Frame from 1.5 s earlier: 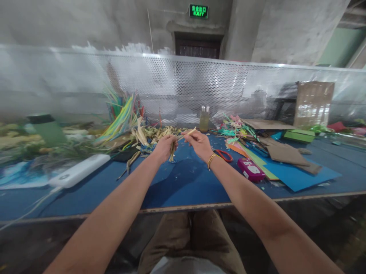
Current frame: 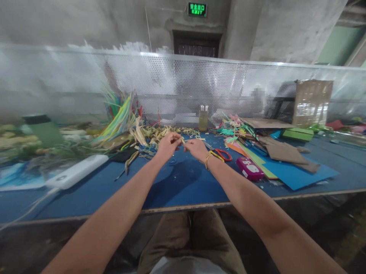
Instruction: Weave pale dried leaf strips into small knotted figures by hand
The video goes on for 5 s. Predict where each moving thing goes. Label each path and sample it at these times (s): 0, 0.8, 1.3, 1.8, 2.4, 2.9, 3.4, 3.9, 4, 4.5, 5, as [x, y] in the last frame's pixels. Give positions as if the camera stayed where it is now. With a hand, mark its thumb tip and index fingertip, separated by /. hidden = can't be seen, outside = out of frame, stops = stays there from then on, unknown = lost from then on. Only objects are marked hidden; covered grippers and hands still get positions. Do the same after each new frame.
knotted pale dried leaf strips: [182, 142] [182, 143] [181, 143] [182, 142] [185, 144] [187, 148] [188, 149] [190, 149] [190, 149] [190, 151] [187, 147]
left hand: [182, 141]/[180, 138] [181, 142]/[180, 143] [181, 141]/[180, 140] [182, 142]/[181, 142] [184, 145]/[183, 145] [186, 146]/[187, 147] [187, 148]/[188, 148] [188, 149]/[187, 150] [188, 149]/[187, 150] stops
right hand: [185, 147]/[184, 152] [185, 147]/[185, 153] [184, 146]/[183, 152] [182, 142]/[184, 149] [186, 140]/[187, 140] [187, 142]/[189, 145] [190, 145]/[193, 147] [199, 135]/[198, 138] unknown

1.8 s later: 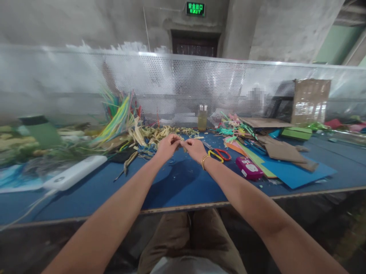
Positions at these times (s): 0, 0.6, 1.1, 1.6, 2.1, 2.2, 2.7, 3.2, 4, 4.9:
knotted pale dried leaf strips: [181, 142] [184, 144] [187, 148] [187, 149] [189, 149] [189, 149] [190, 151] [186, 147] [178, 147] [184, 147]
left hand: [181, 142]/[180, 142] [183, 145]/[182, 145] [185, 146]/[186, 147] [186, 148]/[187, 148] [187, 149]/[186, 150] [187, 149]/[186, 150] [189, 147]/[191, 150] [188, 146]/[188, 150] [183, 145]/[182, 148] [186, 148]/[181, 145]
right hand: [181, 142]/[183, 149] [185, 140]/[186, 140] [186, 142]/[188, 145] [189, 145]/[192, 147] [198, 135]/[197, 138] unknown

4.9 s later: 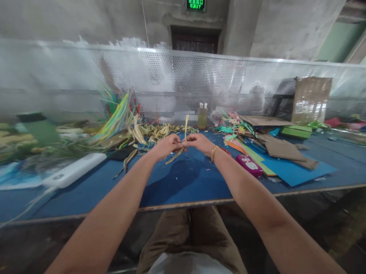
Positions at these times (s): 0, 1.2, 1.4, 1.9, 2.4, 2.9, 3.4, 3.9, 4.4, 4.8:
knotted pale dried leaf strips: [184, 145] [186, 143] [186, 141] [183, 141] [187, 135] [183, 138] stops
left hand: [186, 146]/[181, 143] [180, 137]/[184, 143] [179, 138]/[185, 140] [183, 141]/[182, 140] [183, 139]/[187, 136] [181, 135]/[186, 140] unknown
right hand: [182, 145]/[184, 145] [186, 138]/[189, 140] [187, 136]/[190, 138] [184, 138]/[186, 137] [189, 133]/[191, 133] [187, 133]/[187, 134] [189, 132]/[190, 135] [191, 130]/[192, 134] [183, 137]/[187, 140] [187, 142]/[184, 140]

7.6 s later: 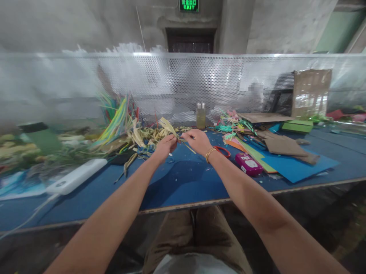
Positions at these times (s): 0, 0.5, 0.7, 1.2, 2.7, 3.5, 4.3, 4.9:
knotted pale dried leaf strips: [176, 136] [182, 142] [182, 141] [182, 143] [184, 142] [185, 143] [181, 137] [182, 139]
left hand: [179, 139]/[179, 143] [182, 142]/[178, 145] [183, 140]/[180, 142] [184, 141]/[185, 146] [183, 140]/[183, 141] [188, 142]/[188, 145] [182, 140]/[179, 135] [183, 139]/[181, 139]

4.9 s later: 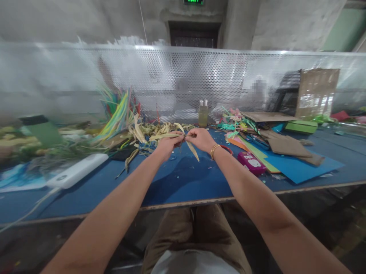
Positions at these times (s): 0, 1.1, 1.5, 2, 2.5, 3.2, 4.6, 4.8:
left hand: [185, 137]/[183, 137] [185, 137]/[184, 137] [186, 140]/[185, 138] [185, 138]/[185, 144] [183, 137]/[181, 142] [189, 138]/[187, 146] [190, 140]/[185, 142] [191, 142]/[186, 143]
right hand: [186, 139]/[188, 141] [188, 139]/[189, 141] [189, 137]/[190, 139] [187, 138]/[188, 141] [188, 132]/[188, 139] stops

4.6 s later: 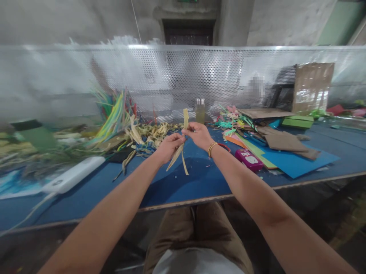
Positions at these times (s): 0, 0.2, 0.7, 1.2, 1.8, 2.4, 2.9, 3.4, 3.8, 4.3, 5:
left hand: [186, 139]/[182, 142] [188, 141]/[182, 142] [182, 135]/[178, 137] [182, 139]/[178, 134] [183, 141]/[183, 140] [183, 138]/[184, 140] [182, 138]/[181, 137] [182, 135]/[179, 142] [180, 138]/[179, 142] [180, 134]/[182, 136] [182, 137]/[185, 140]
right hand: [183, 130]/[186, 134] [183, 130]/[188, 134] [186, 126]/[189, 123] [186, 136]/[184, 134] [189, 135]/[185, 138] [188, 134]/[185, 137] [187, 135]/[185, 134] [183, 137]/[185, 139] [185, 136]/[187, 138] [187, 131]/[187, 134] [187, 133]/[186, 135]

